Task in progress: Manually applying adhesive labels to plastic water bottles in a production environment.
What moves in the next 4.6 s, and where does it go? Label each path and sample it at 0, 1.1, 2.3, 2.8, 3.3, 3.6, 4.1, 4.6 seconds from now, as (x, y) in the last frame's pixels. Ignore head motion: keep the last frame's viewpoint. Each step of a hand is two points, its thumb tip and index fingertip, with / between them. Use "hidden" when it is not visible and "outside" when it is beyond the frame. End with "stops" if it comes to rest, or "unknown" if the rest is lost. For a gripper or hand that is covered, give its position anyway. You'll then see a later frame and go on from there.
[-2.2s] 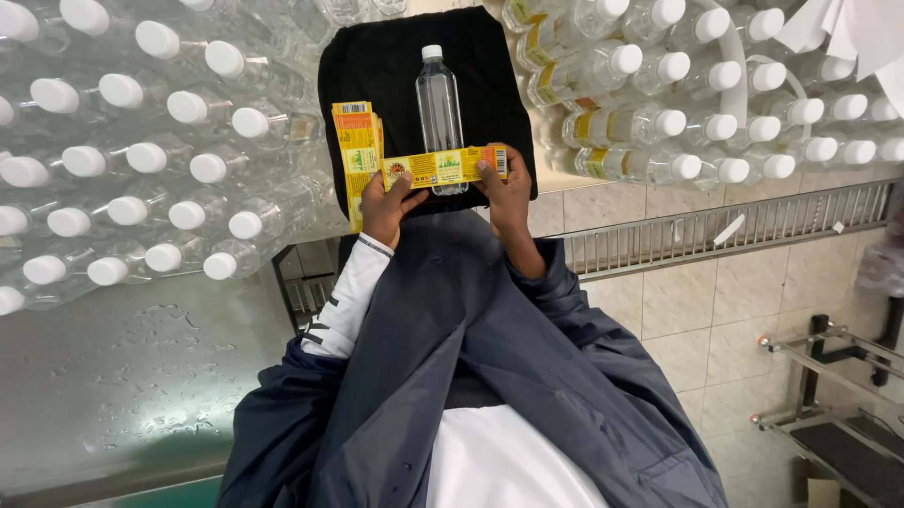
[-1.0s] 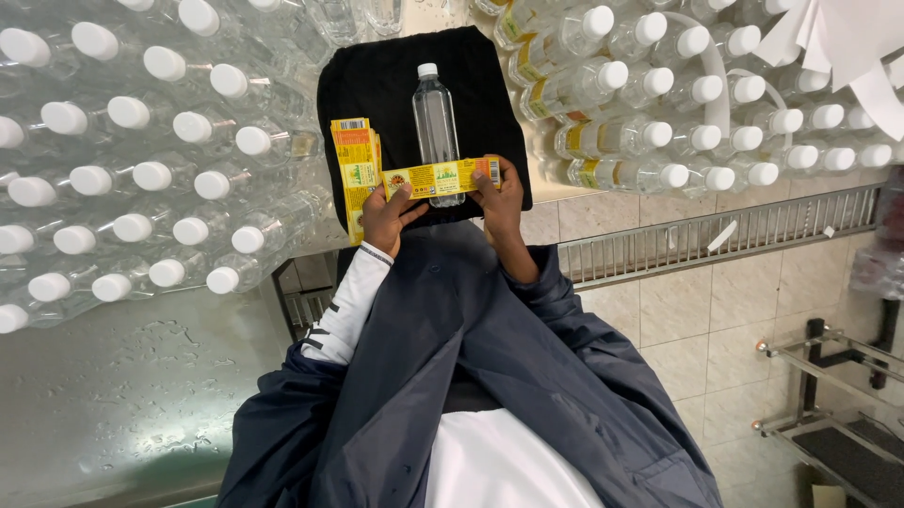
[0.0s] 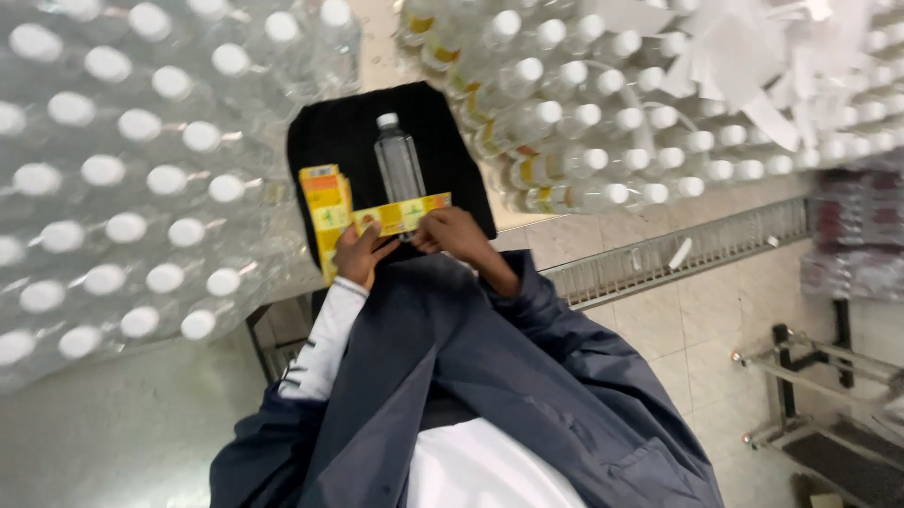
clear plastic bottle with white cap: (400, 172) (444, 182) (345, 218) (388, 238) (417, 267) (453, 220) (517, 167) (523, 169)
yellow adhesive label: (403, 214) (411, 213) (400, 236) (420, 240) (436, 243) (445, 245) (476, 206) (500, 175)
left hand: (379, 223)/(375, 215) (448, 272)/(429, 229) (360, 184)/(326, 174) (427, 249)/(389, 196) (407, 297)/(463, 220) (468, 249)/(444, 208) (523, 189)/(514, 149) (465, 211)/(449, 200)
right hand: (424, 221)/(416, 236) (433, 167)/(449, 157) (369, 240)/(382, 188) (383, 271)/(402, 193) (411, 293)/(420, 222) (436, 248)/(449, 218) (487, 238)/(494, 230) (359, 226)/(368, 187)

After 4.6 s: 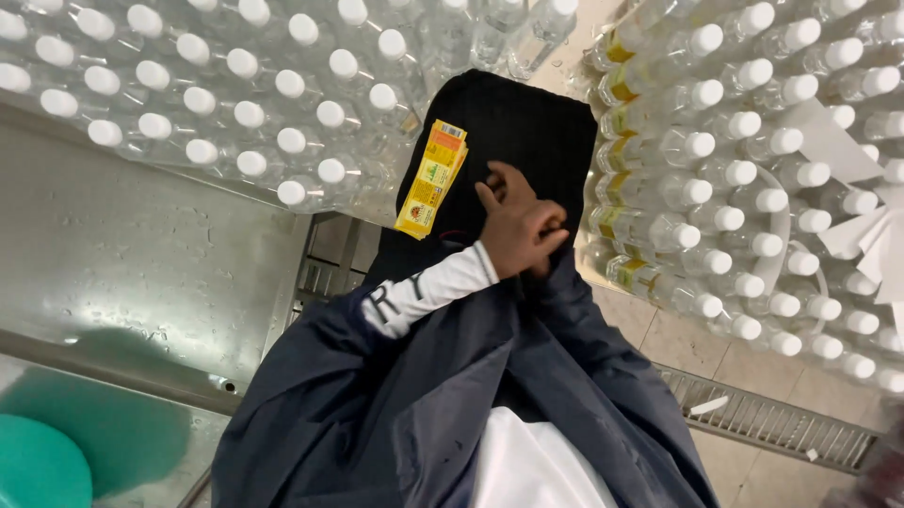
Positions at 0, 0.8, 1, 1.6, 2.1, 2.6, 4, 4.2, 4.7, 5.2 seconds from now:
clear plastic bottle with white cap: (541, 37) (541, 37) (556, 25) (544, 191) (504, 168) (569, 182) (552, 178) stops
yellow adhesive label: (432, 176) (454, 174) (467, 185) (443, 172) (440, 161) (452, 201) (528, 152) (524, 152) (473, 154) (476, 148)
left hand: (572, 231)/(563, 214) (428, 199)/(419, 177) (431, 199)/(423, 195) (420, 188)/(418, 183) (428, 194)/(430, 194) (470, 206)/(466, 202) (514, 232)/(513, 230) (514, 229)/(516, 231) (504, 210)/(500, 209) (508, 219)/(505, 213)
right hand: (468, 191)/(496, 163) (525, 85)/(580, 63) (519, 46)/(562, 15) (529, 193)/(561, 186) (458, 194)/(469, 176) (526, 206)/(589, 191) (539, 198)/(535, 197) (534, 196)/(532, 191) (503, 216)/(511, 197) (528, 215)/(526, 210)

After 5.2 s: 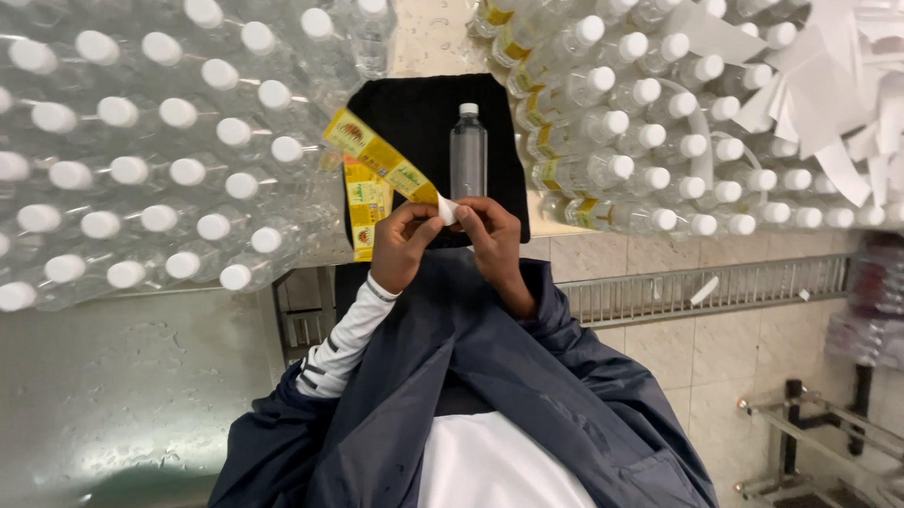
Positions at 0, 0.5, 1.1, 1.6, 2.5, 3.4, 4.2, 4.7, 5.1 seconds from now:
yellow adhesive label: (387, 162) (457, 183) (456, 215) (438, 246) (418, 179) (485, 179) (482, 240) (447, 236) (448, 211)
white backing paper: (448, 210) (719, 121) hidden hidden hidden hidden hidden hidden hidden
left hand: (443, 219)/(440, 214) (395, 208)/(399, 208) (441, 228)/(436, 223) (423, 224)/(425, 221) (389, 222)/(393, 220) (414, 208)/(409, 199) (448, 260)/(456, 237) (411, 211)/(426, 210) (447, 213)/(442, 169)
right hand: (461, 208)/(457, 203) (798, 163)/(787, 160) (442, 230)/(440, 216) (441, 230)/(430, 219) (475, 211)/(473, 196) (673, 150)/(666, 152) (590, 196)/(510, 174) (464, 242)/(461, 206) (456, 207)/(456, 197)

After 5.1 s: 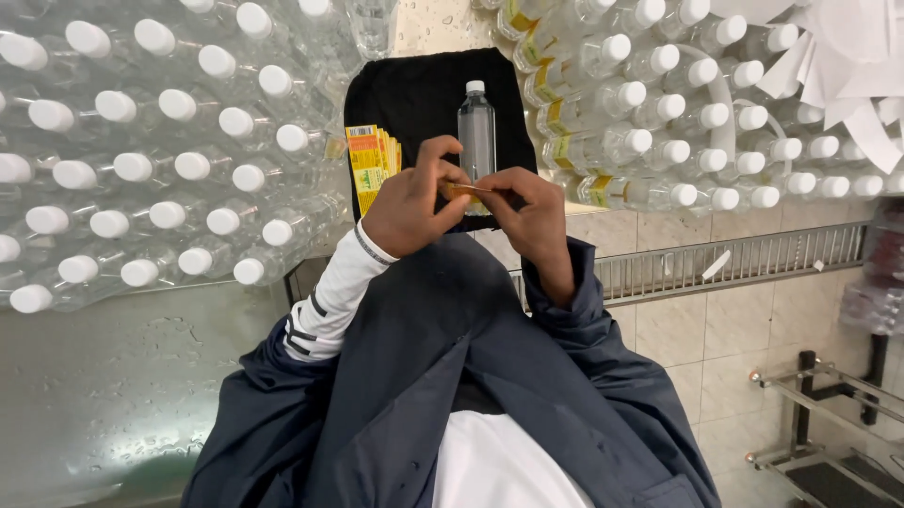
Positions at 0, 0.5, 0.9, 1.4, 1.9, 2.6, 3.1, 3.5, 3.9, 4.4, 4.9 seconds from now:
clear plastic bottle with white cap: (477, 144) (477, 144) (477, 144) (477, 144) (477, 144) (477, 144) (477, 144) (477, 144) (478, 147) (500, 143) (509, 188)
yellow adhesive label: (468, 193) (492, 176) (489, 185) (483, 186) (483, 187) (482, 187) (478, 187) (472, 185) (472, 188) (449, 162) (459, 229)
left hand: (466, 196)/(460, 149) (457, 194)/(447, 186) (455, 191)/(449, 193) (448, 193)/(443, 193) (447, 192)/(442, 192) (449, 191)/(443, 191) (447, 193)/(443, 190) (445, 193)/(444, 188) (445, 192)/(445, 186) (500, 232)/(482, 182) (467, 184)/(490, 179)
right hand: (475, 189)/(475, 179) (554, 175)/(560, 175) (536, 184)/(537, 186) (531, 185)/(533, 186) (532, 185)/(534, 188) (528, 185)/(533, 188) (488, 173)/(475, 184) (488, 166)/(478, 182) (456, 141)/(502, 102) (486, 123)/(547, 114) (486, 212)/(531, 149)

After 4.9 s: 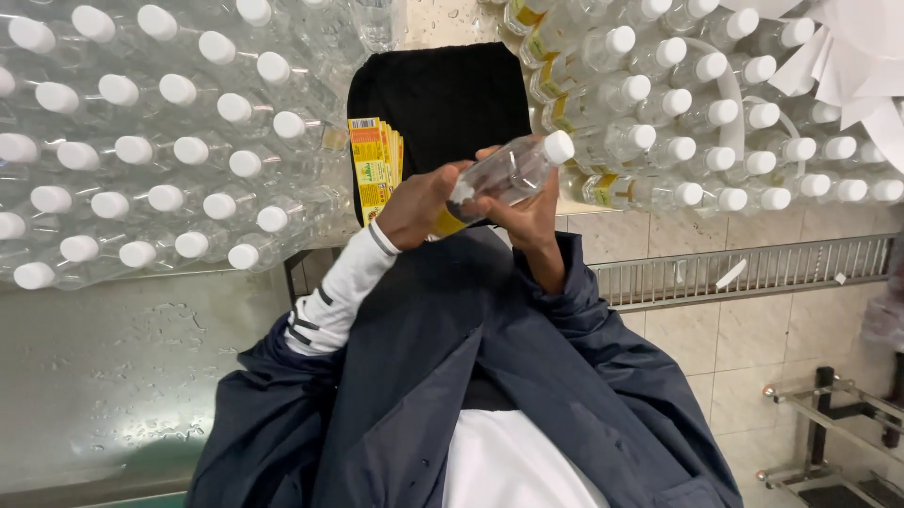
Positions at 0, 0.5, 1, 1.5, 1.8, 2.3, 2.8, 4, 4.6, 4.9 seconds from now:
clear plastic bottle with white cap: (501, 179) (418, 149) (433, 149) (467, 235) (520, 205) (503, 76) outside hidden (500, 4) (500, 4)
yellow adhesive label: (448, 219) (457, 199) (463, 197) (471, 279) (509, 242) (505, 103) hidden hidden (489, 17) (489, 17)
clear plastic bottle with white cap: hidden hidden hidden hidden hidden hidden hidden (404, 2) (469, 147) (413, 143)
left hand: (455, 172)/(483, 169) (443, 127)/(400, 96) (461, 129)/(413, 93) (457, 264)/(527, 209) (526, 220)/(531, 165) (524, 98)/(491, 45) outside (362, 215)/(354, 221) (375, 211)/(365, 217) (357, 211)/(346, 223)
right hand: (475, 202)/(523, 138) (443, 185)/(480, 122) (440, 198)/(475, 143) (451, 307)/(458, 211) (480, 246)/(492, 210) (534, 219)/(567, 189) (539, 219)/(551, 192) (365, 35)/outside (438, 175)/(483, 139) (367, 211)/(367, 189)

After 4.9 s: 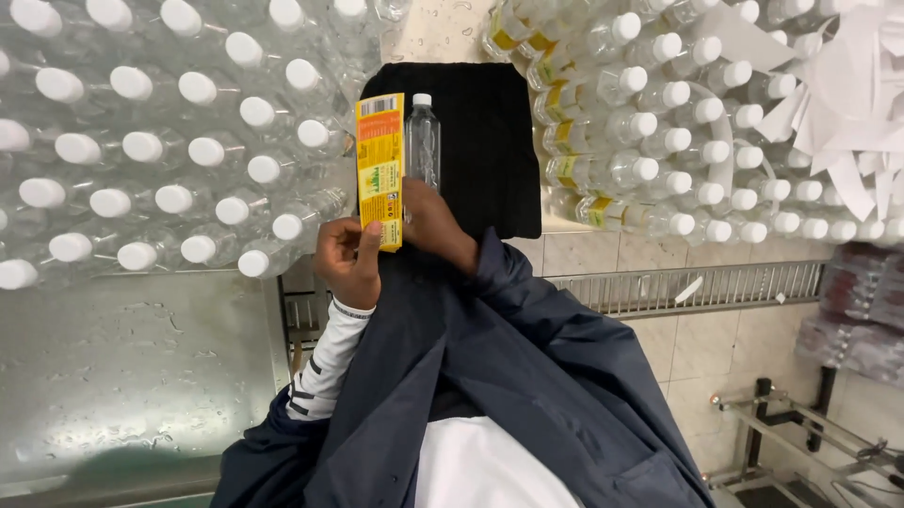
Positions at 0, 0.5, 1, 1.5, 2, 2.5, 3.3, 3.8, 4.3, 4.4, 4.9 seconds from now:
clear plastic bottle with white cap: (422, 152) (523, 145) (470, 150) stops
yellow adhesive label: (380, 174) (418, 167) (433, 165) (448, 225) (517, 173) (480, 171) (395, 174) (399, 177) (393, 194) (428, 189) (469, 212)
white backing paper: hidden hidden hidden hidden hidden hidden hidden hidden (465, 239) (489, 225) (650, 164)
left hand: (374, 220)/(360, 231) (404, 213)/(390, 222) (413, 207)/(400, 203) (435, 180)/(444, 200) (494, 238)/(491, 237) (481, 239)/(479, 236) (461, 235)/(459, 230) (459, 238)/(457, 235) (457, 248)/(459, 247) (447, 254)/(449, 253) (398, 241)/(402, 242)
right hand: (374, 217)/(375, 196) (496, 167)/(551, 139) (447, 171)/(496, 128) (469, 232)/(462, 226) (537, 175)/(533, 156) (512, 208)/(517, 192) (455, 249)/(457, 225) (458, 251)/(455, 231) (482, 235)/(474, 221) (513, 220)/(506, 207) (740, 175)/(739, 164)

